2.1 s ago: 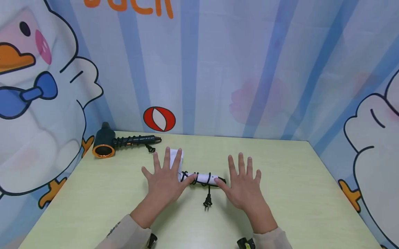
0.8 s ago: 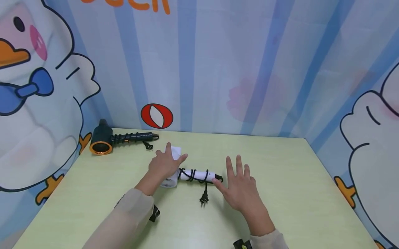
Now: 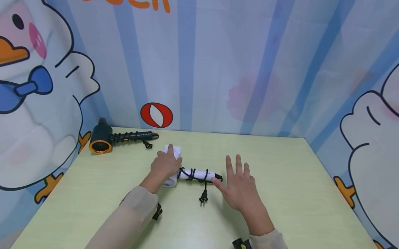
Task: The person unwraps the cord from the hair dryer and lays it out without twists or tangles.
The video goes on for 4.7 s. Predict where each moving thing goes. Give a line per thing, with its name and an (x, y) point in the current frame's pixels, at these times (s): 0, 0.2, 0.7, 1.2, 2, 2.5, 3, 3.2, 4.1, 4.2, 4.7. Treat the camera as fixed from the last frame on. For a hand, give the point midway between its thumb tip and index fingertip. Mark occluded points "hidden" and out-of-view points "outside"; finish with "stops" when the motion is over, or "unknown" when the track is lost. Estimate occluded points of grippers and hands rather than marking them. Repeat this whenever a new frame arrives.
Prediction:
right hand: (218, 163) (215, 165) (206, 177) (200, 191) (201, 190) (205, 193) (210, 184) (213, 183) (225, 172) (227, 169) (226, 160)

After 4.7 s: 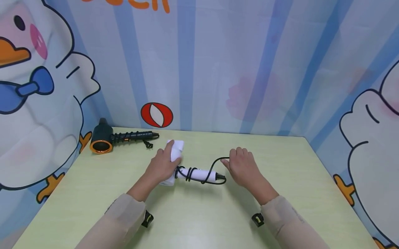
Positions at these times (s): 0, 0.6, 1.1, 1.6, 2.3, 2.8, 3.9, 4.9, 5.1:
white hair dryer with black cord: (180, 172) (179, 171) (179, 168) (179, 166) (178, 165) stops
left hand: (178, 147) (177, 147) (176, 145) (176, 144) (174, 142) (172, 141) stops
right hand: (226, 159) (227, 155) (225, 153) (226, 153) (223, 177) (220, 180) (225, 179) (230, 159) (231, 160)

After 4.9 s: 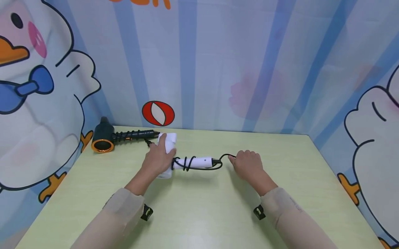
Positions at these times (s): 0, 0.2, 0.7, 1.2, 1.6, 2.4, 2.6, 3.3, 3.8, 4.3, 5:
right hand: (232, 158) (233, 159) (235, 154) (237, 145) (237, 144) (238, 155) (238, 157) (232, 171) (232, 175) (233, 175) (235, 168)

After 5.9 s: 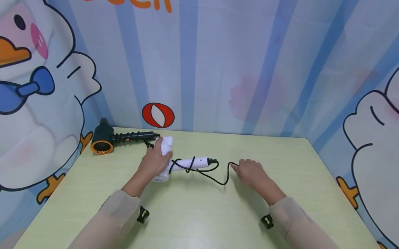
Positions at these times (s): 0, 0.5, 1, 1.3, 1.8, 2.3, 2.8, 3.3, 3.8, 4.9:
right hand: (235, 166) (234, 167) (235, 162) (236, 159) (235, 149) (235, 146) (238, 157) (238, 167) (230, 177) (245, 180)

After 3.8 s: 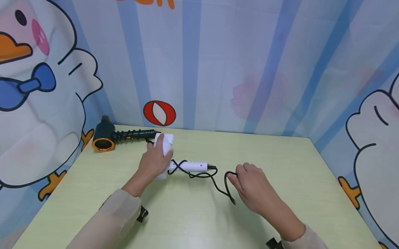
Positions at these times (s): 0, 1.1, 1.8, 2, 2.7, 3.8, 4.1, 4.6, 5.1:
right hand: (232, 176) (247, 179) (271, 174) (274, 174) (280, 174) unknown

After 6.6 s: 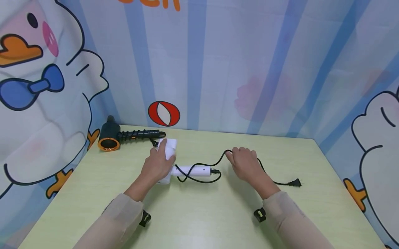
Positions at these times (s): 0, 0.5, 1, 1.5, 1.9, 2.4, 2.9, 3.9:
right hand: (228, 156) (228, 154) (229, 154) (230, 161) (229, 168) (228, 173) (226, 183) (227, 181)

